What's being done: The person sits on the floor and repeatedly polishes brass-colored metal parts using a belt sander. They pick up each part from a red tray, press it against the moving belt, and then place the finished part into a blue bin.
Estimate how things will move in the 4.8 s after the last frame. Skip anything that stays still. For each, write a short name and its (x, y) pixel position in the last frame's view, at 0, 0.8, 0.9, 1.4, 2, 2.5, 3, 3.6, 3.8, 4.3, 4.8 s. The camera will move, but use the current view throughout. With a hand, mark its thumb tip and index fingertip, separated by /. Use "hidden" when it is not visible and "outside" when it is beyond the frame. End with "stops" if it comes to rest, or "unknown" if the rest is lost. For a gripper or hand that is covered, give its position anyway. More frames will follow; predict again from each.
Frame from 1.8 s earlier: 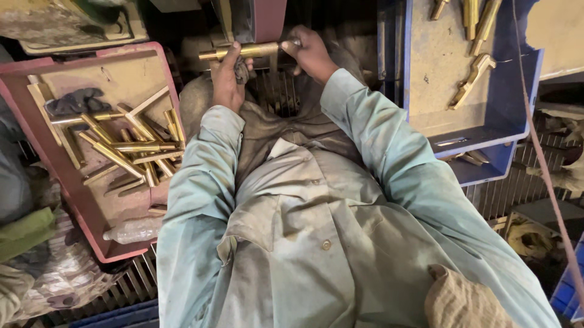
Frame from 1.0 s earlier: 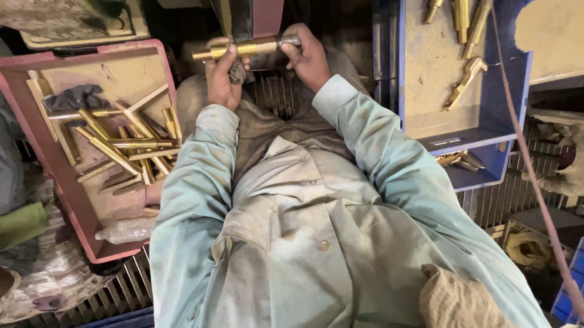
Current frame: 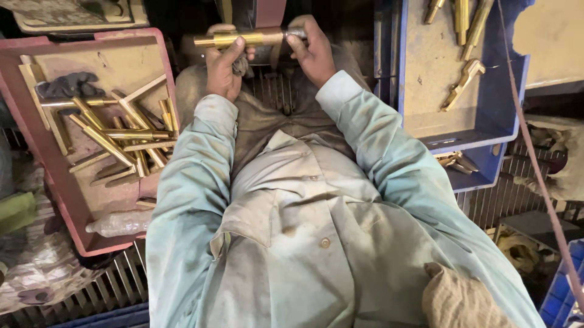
L-shaped brass spout: (245, 39) (244, 47) (246, 48) (246, 46) (245, 43) (242, 49) (239, 53) (241, 52) (246, 49) (253, 43) (252, 49)
short steel holding rod: (296, 34) (285, 43) (285, 44) (293, 39) (296, 40) (292, 43) (282, 47) (288, 43) (295, 41) (304, 44) (302, 43)
left hand: (240, 40)/(231, 29) (239, 36)/(236, 41) (240, 36)/(239, 42) (242, 41)/(237, 40) (239, 42)/(232, 33) (237, 46)/(233, 42) (236, 40)/(234, 47) (234, 45)/(230, 47) (240, 45)/(236, 41) (238, 39)/(236, 33) (241, 42)/(242, 43)
right hand: (289, 36)/(291, 28) (285, 33)/(291, 45) (284, 34)/(290, 45) (286, 34)/(290, 41) (291, 43)/(294, 33) (287, 39)/(288, 39) (285, 36)/(285, 41) (287, 37)/(285, 39) (292, 37)/(292, 36) (296, 48)/(299, 37) (294, 39)/(296, 41)

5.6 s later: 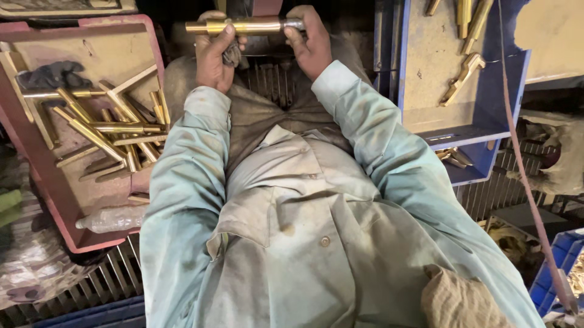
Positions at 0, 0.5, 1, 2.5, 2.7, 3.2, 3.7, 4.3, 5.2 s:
L-shaped brass spout: (238, 26) (236, 35) (239, 25) (222, 71) (239, 69) (256, 39) (249, 32) (239, 34) (209, 62)
short steel holding rod: (292, 24) (283, 28) (309, 47) (297, 97) (307, 90) (317, 46) (301, 27) (292, 30) (283, 132)
small dark gray rag: (232, 55) (231, 60) (230, 50) (218, 97) (234, 95) (233, 66) (234, 60) (226, 60) (181, 73)
left hand: (231, 26)/(223, 15) (226, 29)/(220, 28) (208, 5)/(224, 8) (193, 63)/(197, 52) (215, 62)/(218, 51) (228, 35)/(226, 28) (233, 33)/(224, 26) (222, 31)/(213, 24) (141, 26)/(175, 29)
right hand: (287, 27)/(289, 17) (281, 19)/(281, 24) (301, 44)/(307, 38) (288, 108)/(284, 93) (295, 100)/(292, 86) (304, 54)/(308, 41) (291, 29)/(293, 25) (287, 30)/(288, 22) (291, 126)/(277, 123)

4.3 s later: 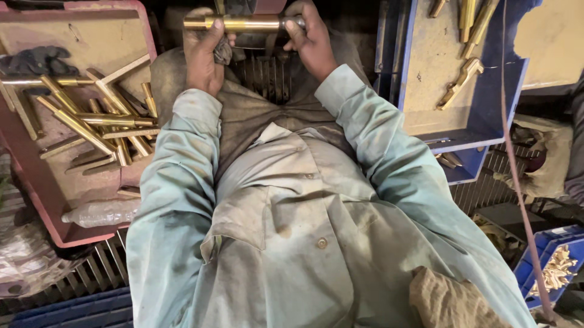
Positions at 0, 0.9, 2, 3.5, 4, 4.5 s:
L-shaped brass spout: (237, 24) (175, 75) (63, 110) (137, 61) stops
short steel holding rod: (293, 23) (282, 130) (271, 95) (367, 74) (450, 44) hidden
small dark gray rag: (223, 51) (176, 65) hidden (154, 63) (155, 51) (156, 32)
left hand: (219, 20)/(209, 12) (134, 11)/(170, 16) (77, 85)/(50, 77) (137, 37)/(136, 23) (139, 25)/(138, 11) (142, 2)/outside
right hand: (287, 22)/(289, 14) (291, 124)/(275, 120) (276, 90)/(270, 97) (360, 74)/(364, 68) (445, 34)/(448, 37) outside

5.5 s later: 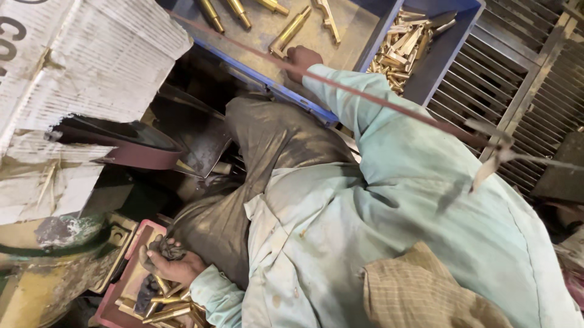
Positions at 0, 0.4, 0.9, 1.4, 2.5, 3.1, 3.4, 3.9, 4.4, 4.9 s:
L-shaped brass spout: (290, 33) (286, 54) (265, 197) (212, 246) (225, 219) (174, 233) (173, 208) (177, 196) stops
short steel holding rod: hidden (298, 49) (275, 180) (239, 212) (260, 177) (210, 167) (200, 156) (203, 148) stops
small dark gray rag: (170, 248) (164, 263) (240, 236) (215, 260) (228, 239) (200, 232) (194, 212) (197, 199) stops
left hand: (149, 253)/(142, 248) (149, 277)/(141, 263) (231, 234)/(221, 213) (207, 250)/(187, 251) (215, 230)/(204, 221) (178, 225)/(176, 221) (174, 205)/(176, 202) (176, 194)/(180, 192) stops
right hand: (284, 64)/(290, 61) (283, 62)/(291, 59) (278, 205)/(265, 195) (242, 234)/(230, 229) (260, 204)/(245, 188) (209, 175)/(203, 169) (199, 163)/(201, 159) (199, 155)/(199, 151) stops

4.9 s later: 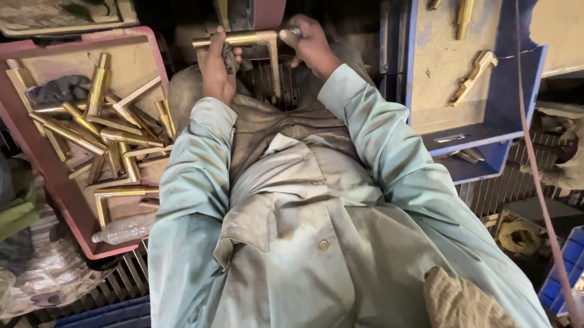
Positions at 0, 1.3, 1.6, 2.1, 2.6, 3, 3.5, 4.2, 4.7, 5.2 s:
left hand: (219, 28)/(224, 33) (227, 30)/(223, 29) (228, 31)/(224, 30) (229, 29)/(233, 32) (228, 31)/(223, 28) (229, 34)/(223, 30) (228, 34)/(228, 33) (235, 35)/(227, 30) (234, 29)/(229, 29) (233, 33)/(238, 31)
right hand: (281, 32)/(283, 32) (287, 40)/(289, 35) (287, 37)/(289, 34) (286, 31)/(288, 33) (289, 33)/(293, 26) (290, 33)/(291, 27) (286, 28)/(286, 28) (292, 27)/(292, 28) (291, 22)/(295, 34) (290, 25)/(290, 31)

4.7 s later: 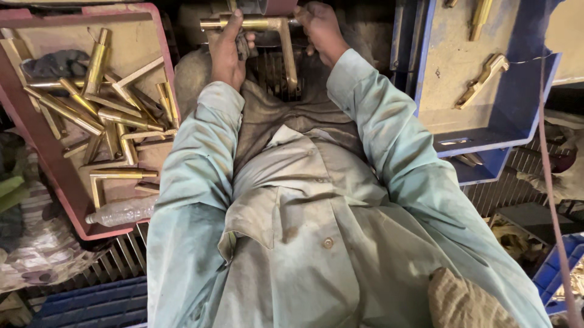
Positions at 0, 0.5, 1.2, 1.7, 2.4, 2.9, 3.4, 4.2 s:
short steel holding rod: (295, 21) (293, 27) (305, 19) (301, 17) (295, 24) (302, 22) (307, 21) (301, 21)
left hand: (237, 13)/(231, 14) (235, 18)/(240, 16) (239, 23)/(228, 8) (237, 25)/(229, 15) (237, 17)/(241, 24) (236, 23)/(236, 18) (236, 17)/(231, 8) (242, 15)/(241, 17)
right hand: (297, 10)/(300, 24) (295, 14)/(295, 20) (302, 22)/(304, 10) (297, 15)/(299, 14) (297, 8)/(298, 20) (304, 15)/(300, 11) (301, 26)/(303, 14) (300, 15)/(301, 20)

